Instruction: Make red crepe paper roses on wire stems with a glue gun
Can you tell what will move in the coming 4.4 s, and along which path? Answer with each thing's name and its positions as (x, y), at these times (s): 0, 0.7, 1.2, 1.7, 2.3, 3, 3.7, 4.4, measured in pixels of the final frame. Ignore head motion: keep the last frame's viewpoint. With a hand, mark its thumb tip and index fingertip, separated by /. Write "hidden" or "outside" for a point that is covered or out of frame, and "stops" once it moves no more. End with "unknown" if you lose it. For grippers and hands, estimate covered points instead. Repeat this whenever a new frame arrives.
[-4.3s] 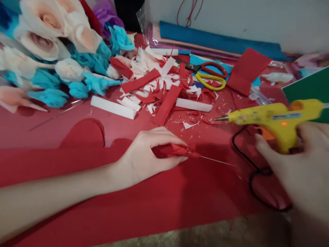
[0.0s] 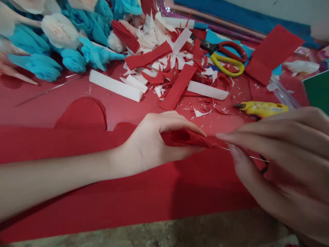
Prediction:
red crepe paper rose on wire stem: (185, 138) (185, 142) (185, 140) (184, 140) (183, 135) (188, 136) (215, 131) hidden
left hand: (200, 149)/(206, 142) (196, 150)/(203, 144) (193, 148)/(207, 143) (195, 148)/(205, 142) (198, 147)/(206, 140) (202, 147)/(206, 138) (231, 164)/(242, 147) unknown

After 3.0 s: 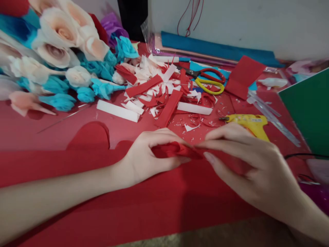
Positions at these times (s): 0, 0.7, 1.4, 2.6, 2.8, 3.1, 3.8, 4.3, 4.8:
red crepe paper rose on wire stem: (176, 150) (188, 147) (188, 158) (189, 184) (190, 169) (191, 170) (207, 171) (224, 168) (244, 157)
left hand: (187, 159)/(191, 151) (202, 171)/(207, 158) (208, 181)/(222, 170) (220, 206)/(229, 184) (215, 194)/(219, 183) (215, 195)/(222, 190) (215, 200)/(234, 186) (219, 196)/(226, 186) unknown
right hand: (212, 154)/(203, 152) (215, 168)/(214, 183) (229, 183)/(225, 174) (229, 189)/(229, 185) (234, 189)/(241, 183) (243, 183)/(243, 190) (224, 187)/(228, 183) (221, 188)/(227, 183) (240, 192)/(251, 202)

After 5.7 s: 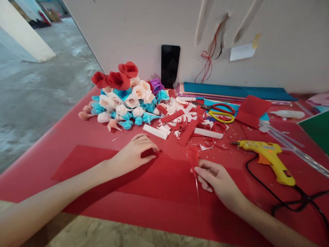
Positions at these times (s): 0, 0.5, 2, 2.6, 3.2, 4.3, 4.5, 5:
red crepe paper rose on wire stem: (193, 158) (194, 158) (265, 157) (267, 187) (244, 178) (234, 155) (236, 156) (241, 161)
red crepe paper petal: (151, 154) (152, 156) (238, 157) (228, 161) (228, 175) (227, 156) (230, 158) (235, 166)
left hand: (156, 155)/(157, 153) (156, 154)/(157, 157) (242, 165)/(255, 147) (232, 163)/(255, 161) (240, 184)/(262, 169) (241, 169)/(256, 158) (243, 174)/(261, 168) (247, 184)/(268, 171)
right hand: (194, 167)/(198, 175) (194, 167)/(199, 175) (245, 179)/(245, 173) (225, 180)/(245, 177) (228, 173)/(240, 174) (233, 179)/(232, 181) (233, 180)/(231, 179) (238, 180)/(234, 181)

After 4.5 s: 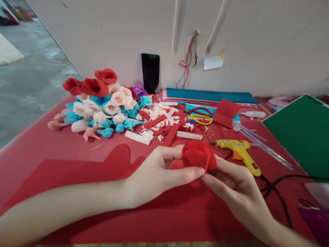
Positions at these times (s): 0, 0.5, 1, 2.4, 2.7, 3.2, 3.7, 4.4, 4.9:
red crepe paper rose on wire stem: (201, 156) (204, 159) (202, 164) (205, 159) (205, 160) (191, 171) (201, 190) stops
red crepe paper petal: (195, 158) (198, 164) (199, 169) (203, 167) (203, 167) (189, 176) (196, 195) (199, 193) (198, 193)
left hand: (204, 172)/(218, 164) (206, 180)/(220, 166) (201, 188)/(209, 143) (201, 181)/(203, 158) (200, 182)/(203, 165) (201, 192)/(213, 153) (206, 192)/(227, 202) (202, 192)/(208, 204) (197, 188)/(202, 202)
right hand: (200, 178)/(199, 177) (203, 177)/(200, 179) (209, 183)/(208, 200) (204, 181)/(208, 191) (204, 183)/(208, 191) (205, 186)/(213, 194) (216, 203)/(218, 207) (217, 207)/(215, 204) (220, 199)/(214, 191)

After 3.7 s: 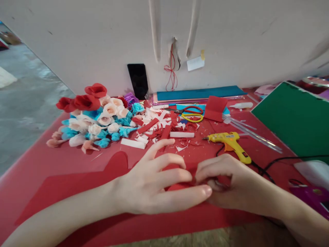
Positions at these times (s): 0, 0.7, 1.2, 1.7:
red crepe paper rose on wire stem: (184, 182) (187, 184) (185, 183) (177, 168)
red crepe paper petal: (180, 187) (184, 185) (182, 184) (176, 171)
left hand: (186, 183)/(203, 188) (184, 183)/(191, 193) (181, 181)/(186, 192) (169, 163)/(178, 170)
right hand: (198, 191)/(201, 194) (199, 194)/(199, 193) (199, 187)/(198, 181) (229, 145)/(231, 142)

